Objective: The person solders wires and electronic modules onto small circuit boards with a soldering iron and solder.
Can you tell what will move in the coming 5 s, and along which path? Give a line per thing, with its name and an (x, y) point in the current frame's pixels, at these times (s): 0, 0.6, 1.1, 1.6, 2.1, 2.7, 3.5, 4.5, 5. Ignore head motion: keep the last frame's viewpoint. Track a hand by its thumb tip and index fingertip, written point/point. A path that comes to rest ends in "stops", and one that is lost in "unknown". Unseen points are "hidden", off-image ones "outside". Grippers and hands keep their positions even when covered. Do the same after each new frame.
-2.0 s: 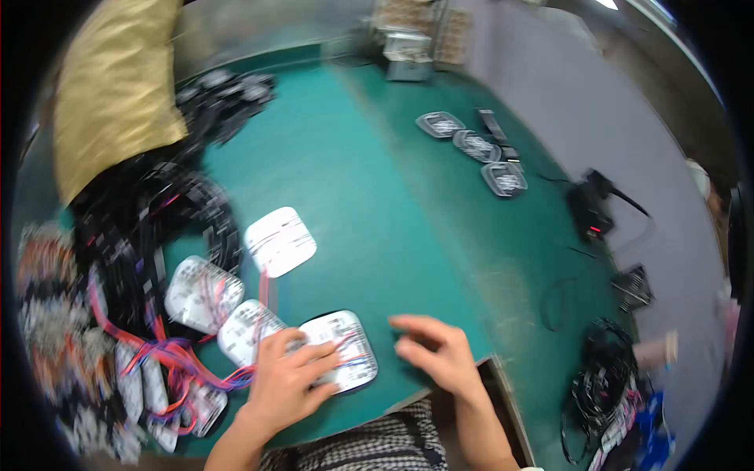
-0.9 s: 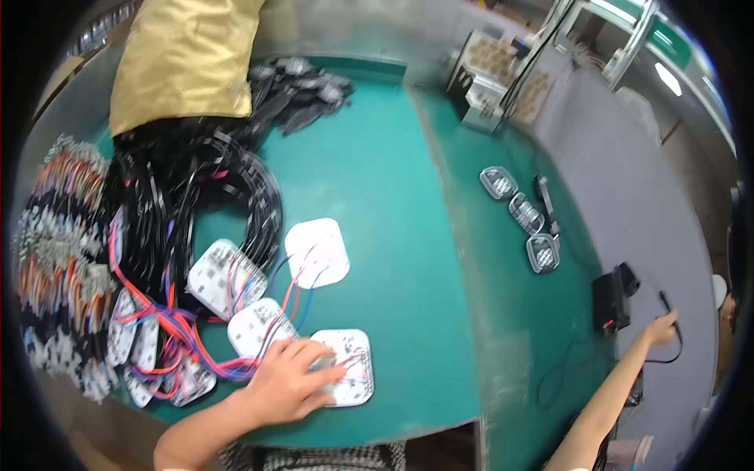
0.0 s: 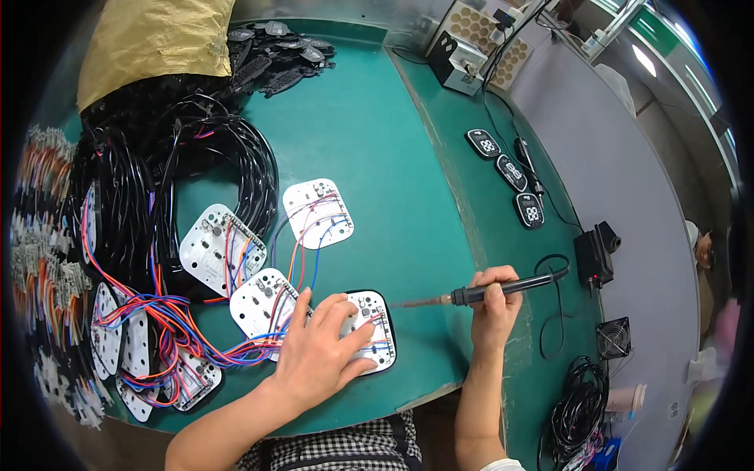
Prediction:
black soldering iron: (477, 294) (463, 304) (464, 306) (465, 307) (463, 307) (464, 305) (422, 248) stops
right hand: (486, 283)/(484, 283) (472, 300)/(477, 293) (471, 303)/(478, 296) (469, 304)/(477, 296) (469, 304)/(477, 296) (467, 303)/(476, 296) (433, 246)/(436, 246) (427, 247)/(431, 244) (425, 247)/(431, 246)

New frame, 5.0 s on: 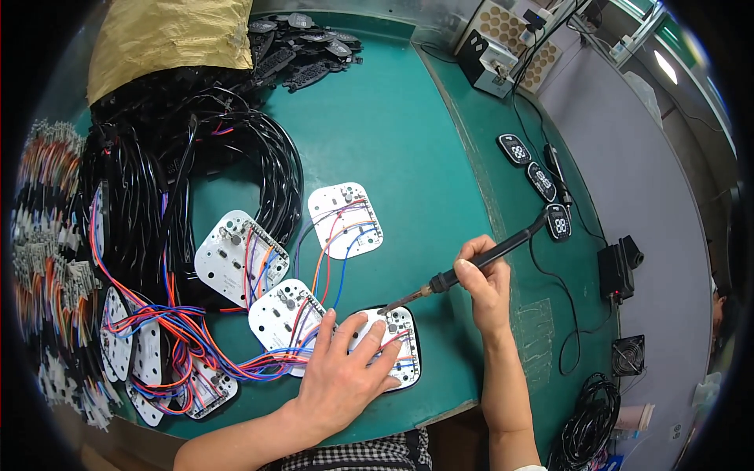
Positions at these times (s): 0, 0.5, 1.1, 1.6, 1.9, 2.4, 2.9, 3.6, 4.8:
black soldering iron: (461, 272) (463, 272) (495, 345) (482, 355) (473, 362) (473, 361) (473, 360) (498, 342) (465, 304)
right hand: (457, 263)/(463, 261) (459, 264)/(465, 261) (511, 327)/(509, 326) unknown

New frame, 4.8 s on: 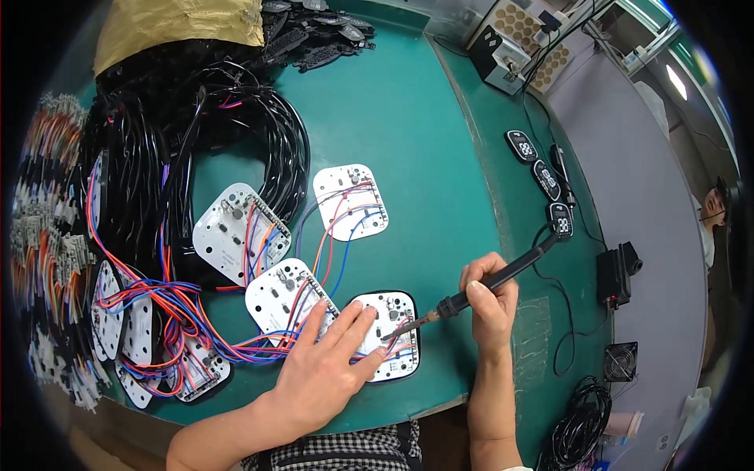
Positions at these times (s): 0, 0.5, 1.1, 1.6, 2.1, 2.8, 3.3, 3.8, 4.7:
black soldering iron: (468, 296) (463, 300) (463, 302) (464, 301) (452, 307) (441, 307) (441, 307) (442, 307) (544, 249)
left hand: (367, 370)/(379, 354) (361, 371)/(379, 354) (361, 371)/(380, 352) (363, 371)/(381, 352) (360, 391)/(382, 357) (362, 388)/(381, 353) (362, 386)/(380, 353) (362, 386)/(380, 353) (356, 385)/(373, 349)
right hand: (468, 285)/(470, 282) (463, 290)/(468, 284) (463, 294)/(468, 287) (463, 294)/(469, 288) (455, 299)/(462, 291) (436, 304)/(445, 293) unknown

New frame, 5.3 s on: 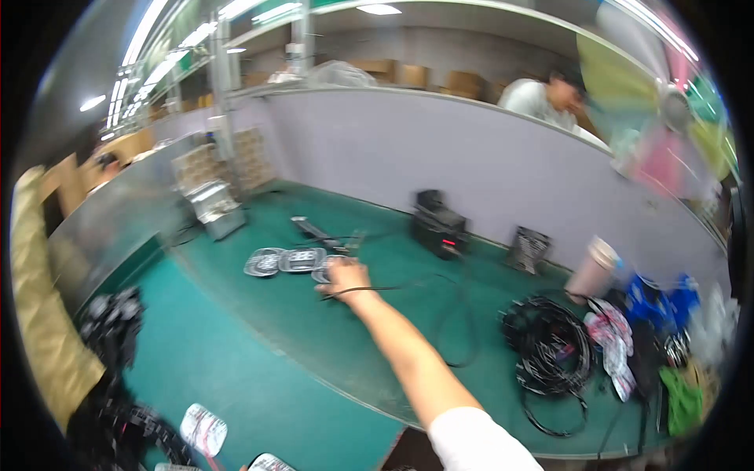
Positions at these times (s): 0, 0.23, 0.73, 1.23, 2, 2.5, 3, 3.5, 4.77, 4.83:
black fabric bag: (644, 357) (644, 357) (644, 357) (644, 357) (644, 357) (644, 357) (644, 357) (644, 357) (659, 392) (661, 393)
white wired circuit board: (622, 382) (622, 382) (622, 382) (622, 382) (622, 382) (622, 382) (622, 382) (624, 377) (593, 372) (593, 372)
left hand: outside outside outside/(277, 451) outside/(273, 436) (265, 458)/(253, 423) (247, 445)/(247, 417) (276, 420)/(288, 397) (240, 405)/(256, 402) (230, 424)/(245, 416) (235, 424)/(249, 416)
right hand: (323, 288)/(334, 269) (310, 271)/(310, 268) (230, 414)/(225, 409) (247, 441)/(251, 436) (256, 443)/(265, 454) (262, 453)/(267, 447) (317, 439)/(312, 427) (607, 380)/(622, 375) (642, 419)/(647, 407) (637, 424)/(645, 410)

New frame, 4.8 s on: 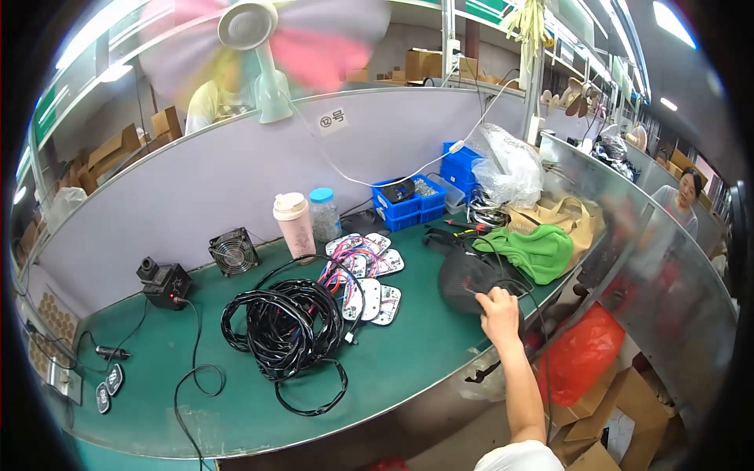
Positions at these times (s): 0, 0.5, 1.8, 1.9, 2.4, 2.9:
black soldering iron: hidden hidden (149, 441) (150, 465) outside hidden
black fabric bag: (475, 279) (501, 297) hidden hidden hidden hidden
right hand: (485, 313)/(479, 298) outside (149, 447)/(135, 420) outside/(137, 451) outside outside

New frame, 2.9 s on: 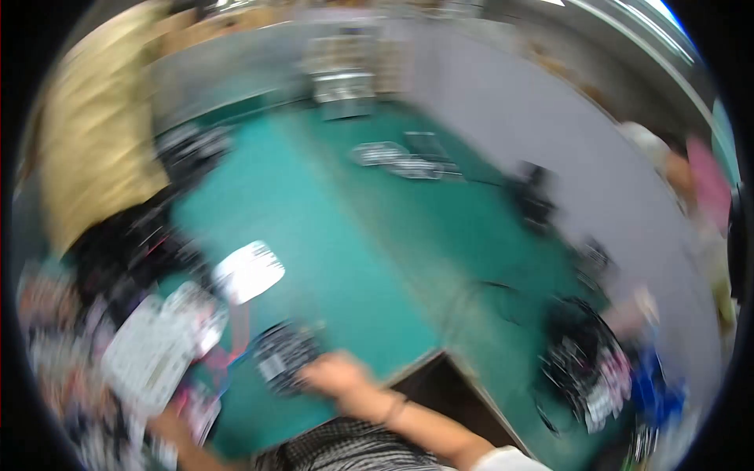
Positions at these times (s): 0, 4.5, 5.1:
black soldering iron: hidden (254, 242) (293, 292)
white wired circuit board: (147, 353) hidden (272, 375)
left hand: (161, 372)/(151, 361) (257, 224)/(268, 216) (280, 302)/(298, 297)

